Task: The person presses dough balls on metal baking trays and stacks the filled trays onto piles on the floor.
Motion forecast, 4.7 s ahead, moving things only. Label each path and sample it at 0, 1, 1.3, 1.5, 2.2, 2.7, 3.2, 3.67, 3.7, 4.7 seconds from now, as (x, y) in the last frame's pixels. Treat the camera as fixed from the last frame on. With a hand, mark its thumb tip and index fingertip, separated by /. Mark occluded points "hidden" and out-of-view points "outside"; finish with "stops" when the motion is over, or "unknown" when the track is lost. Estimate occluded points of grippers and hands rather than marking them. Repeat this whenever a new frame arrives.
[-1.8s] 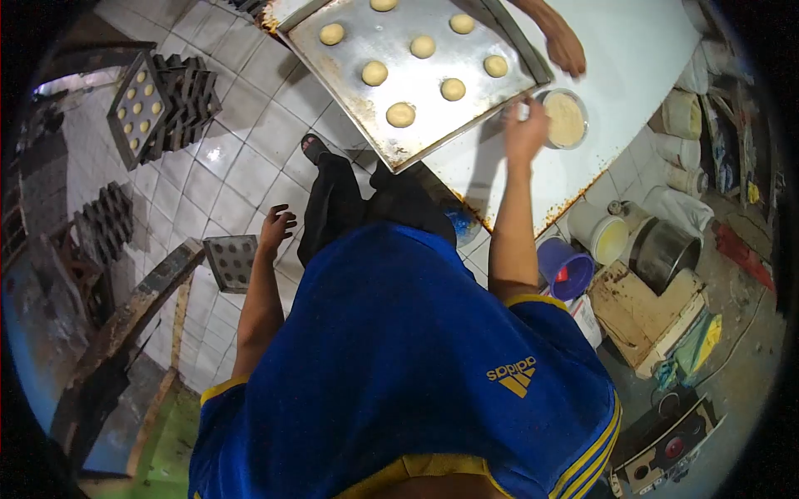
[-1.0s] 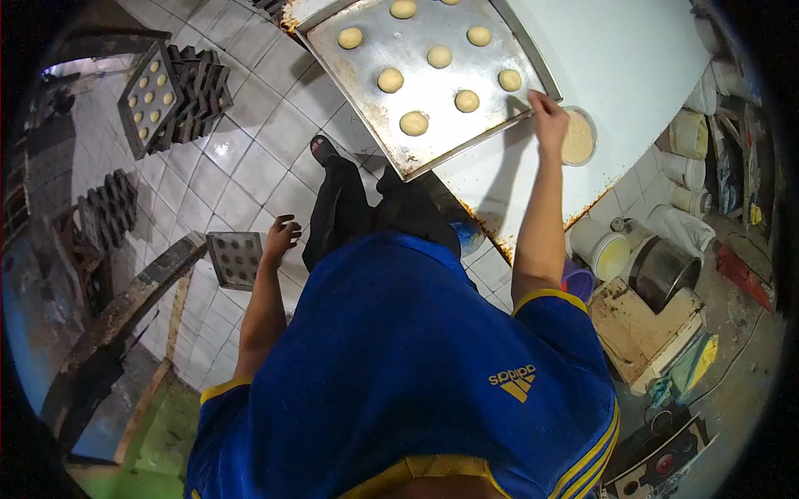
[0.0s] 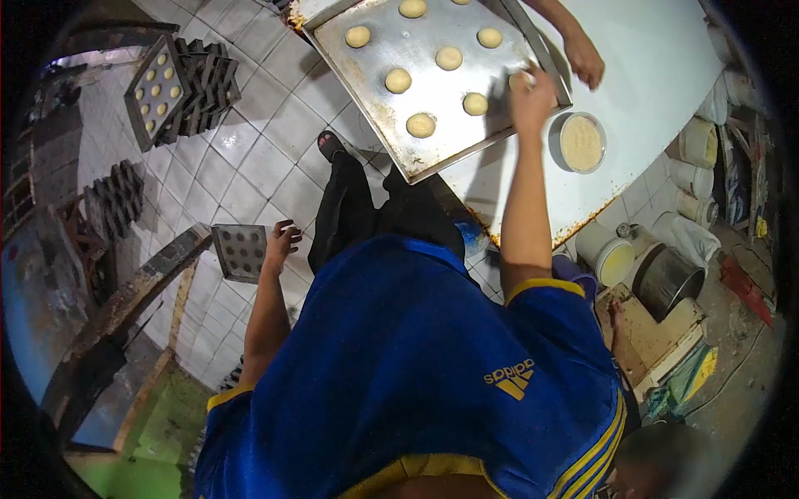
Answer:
left hand: (293, 229)/(294, 222) (299, 227)/(299, 221) (291, 228)/(291, 221) (293, 236)/(293, 229) (288, 223)/(289, 217) (288, 219)/(290, 213) (283, 229)/(284, 223) (281, 251)/(282, 245) (281, 251)/(281, 246) (252, 231)/(254, 228)
right hand: (519, 75)/(528, 67) (501, 96)/(503, 93) (398, 76)/(400, 73) (392, 86)/(396, 82) (573, 134)/(579, 135) (576, 133)/(579, 134) (400, 47)/(401, 45) (348, 33)/(352, 29) (348, 33)/(351, 30) (396, 20)/(403, 8)

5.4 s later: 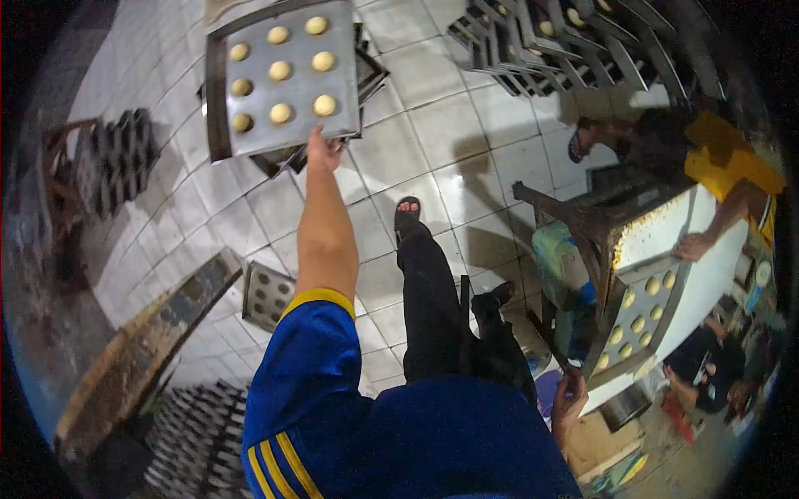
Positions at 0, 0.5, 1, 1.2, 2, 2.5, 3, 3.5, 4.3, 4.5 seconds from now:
metal baking tray with nine dough balls: (281, 72) (288, 124) (513, 404) (577, 392) (636, 325) (642, 317) stops
left hand: (321, 125)/(329, 131) (281, 210)/(291, 196) (431, 459)/(427, 442) (485, 461)/(484, 444) (593, 383)/(590, 376) (605, 392)/(597, 380) (567, 386)/(561, 374) (528, 387)/(523, 374) (502, 387)/(496, 373) (507, 389)/(500, 375)
right hand: (568, 380)/(568, 370) (583, 415)/(595, 405) (577, 425)/(582, 420) (582, 422)/(584, 417) (564, 450)/(567, 447) (652, 385)/(654, 381) (656, 372)/(655, 369) (649, 363)/(649, 359) (645, 375)/(643, 376) (644, 371)/(643, 373)

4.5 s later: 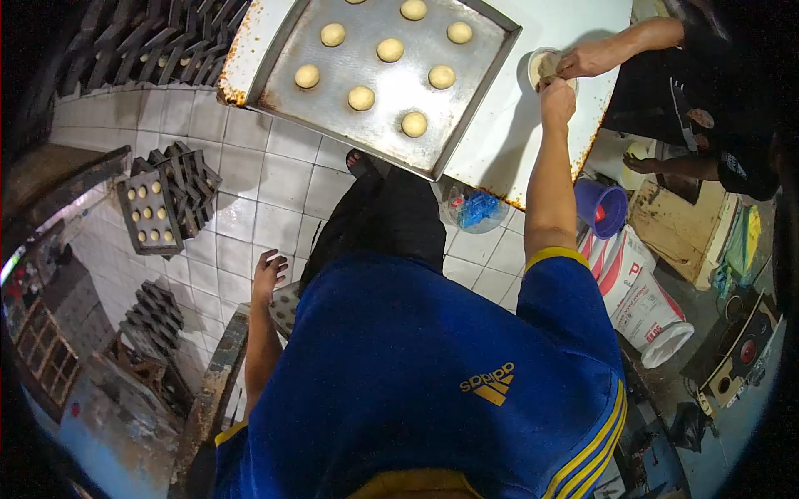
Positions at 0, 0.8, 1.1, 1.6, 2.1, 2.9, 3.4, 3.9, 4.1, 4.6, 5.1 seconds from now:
left hand: (278, 258)/(277, 251) (284, 254)/(283, 246) (283, 252)/(281, 245) (296, 246)/(293, 238) (299, 246)/(296, 238) (289, 263)/(286, 256) (290, 262)/(287, 254) (291, 264)/(289, 256) (296, 265)/(293, 256) (295, 273)/(291, 266) (300, 263)/(296, 255)
right hand: (543, 82)/(552, 86) (412, 125)/(412, 120) (400, 153)/(411, 124) (547, 76)/(552, 72) (534, 55)/(538, 57) (451, 42)/(461, 26) (541, 74)/(547, 74) (528, 80)/(529, 80) (444, 88)/(444, 85) (353, 102)/(356, 95) (522, 67)/(531, 66)

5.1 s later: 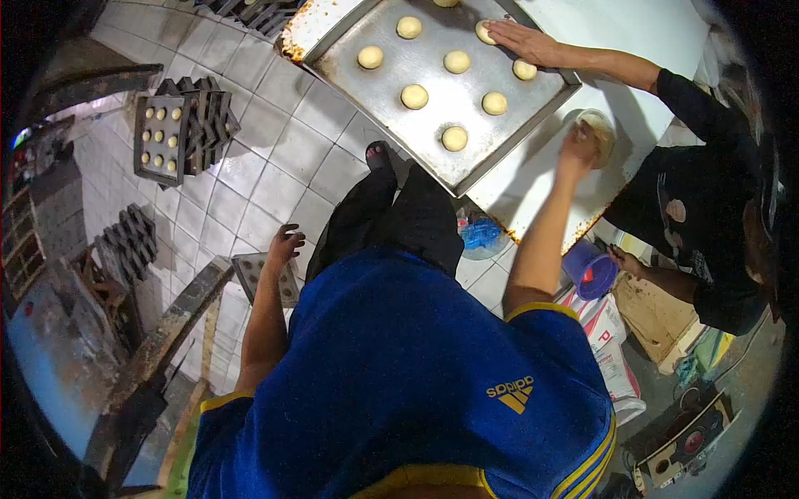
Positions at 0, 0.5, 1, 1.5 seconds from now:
left hand: (299, 233)/(298, 225) (298, 221)/(296, 211) (300, 232)/(298, 225) (286, 246)/(286, 238)
right hand: (572, 122)/(579, 123) (581, 135)/(584, 136) (546, 126)/(543, 122) (459, 51)/(461, 49)

